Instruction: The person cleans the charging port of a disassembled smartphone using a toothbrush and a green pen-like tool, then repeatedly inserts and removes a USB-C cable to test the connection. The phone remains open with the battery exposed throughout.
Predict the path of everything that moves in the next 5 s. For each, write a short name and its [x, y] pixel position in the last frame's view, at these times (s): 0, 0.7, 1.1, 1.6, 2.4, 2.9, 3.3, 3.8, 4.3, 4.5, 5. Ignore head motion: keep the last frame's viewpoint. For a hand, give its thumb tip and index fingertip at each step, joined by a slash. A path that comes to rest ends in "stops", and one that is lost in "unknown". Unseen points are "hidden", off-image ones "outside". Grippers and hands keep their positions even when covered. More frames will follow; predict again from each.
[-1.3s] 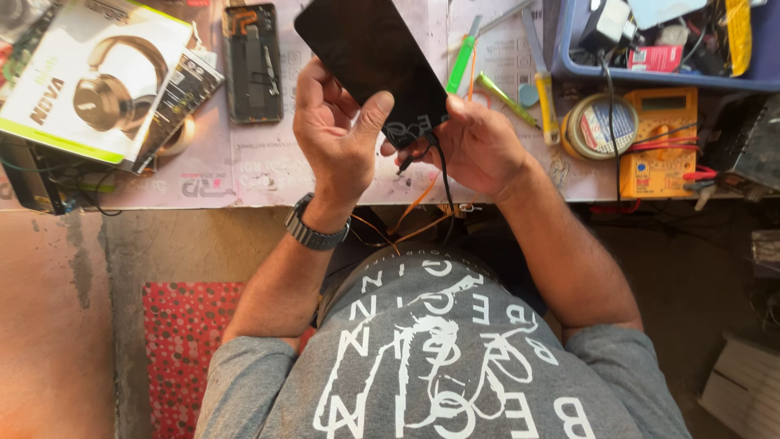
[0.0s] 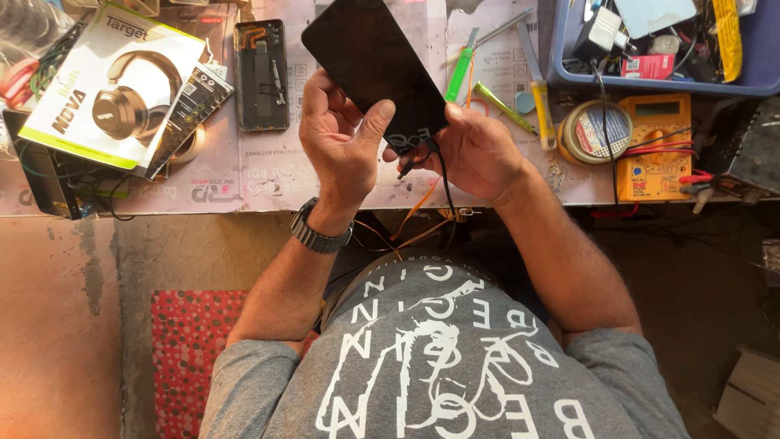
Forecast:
opened black smartphone: [375, 72] [376, 80] [374, 82] [372, 83] [319, 108] [322, 116] stops
black USB charging cable: [439, 154] [442, 157] [442, 157] [440, 157] [406, 174] [409, 180] [412, 182] [413, 183] [409, 180] [408, 175] [405, 174]
left hand: [390, 100]/[351, 63] [390, 102]/[350, 61] [387, 103]/[349, 64] [386, 104]/[354, 74] [317, 109]/[335, 57] [299, 118]/[334, 70] [302, 119]/[339, 77] [307, 119]/[345, 79] [295, 115]/[338, 74] [297, 115]/[338, 73] [305, 113]/[339, 73]
right hand: [438, 83]/[373, 101] [438, 82]/[374, 94] [438, 85]/[373, 98] [441, 91]/[381, 106] [379, 175]/[401, 134] [383, 172]/[398, 160] [394, 173]/[403, 168] [394, 174]/[408, 169] [386, 178]/[399, 167] [386, 178]/[400, 168] [392, 180]/[406, 176]

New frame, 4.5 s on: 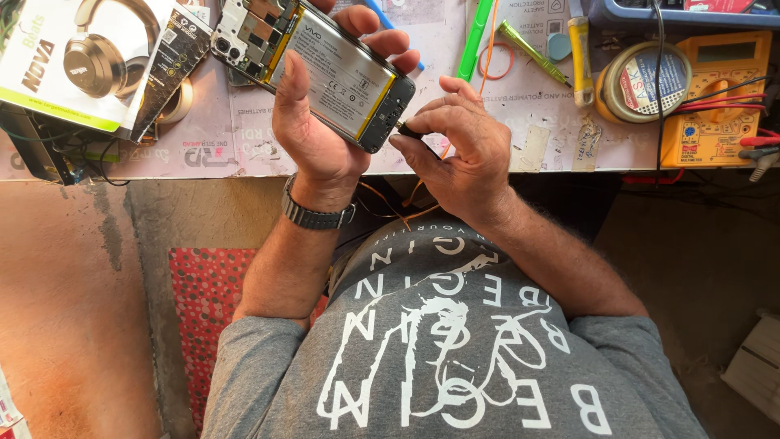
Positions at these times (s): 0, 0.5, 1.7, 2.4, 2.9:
opened black smartphone: [314, 67] [318, 67] [326, 68] [324, 65] [368, 8]
black USB charging cable: [417, 137] [413, 136] [428, 144] [426, 136] [438, 120]
left hand: [281, 66]/[332, 9] [292, 63]/[333, 9] [318, 68]/[345, 15] [322, 78]/[347, 13] [370, 43]/outside
right hand: [391, 140]/[408, 129] [398, 143]/[414, 139] [402, 143]/[419, 124] [392, 144]/[401, 100] [404, 76]/[399, 37]

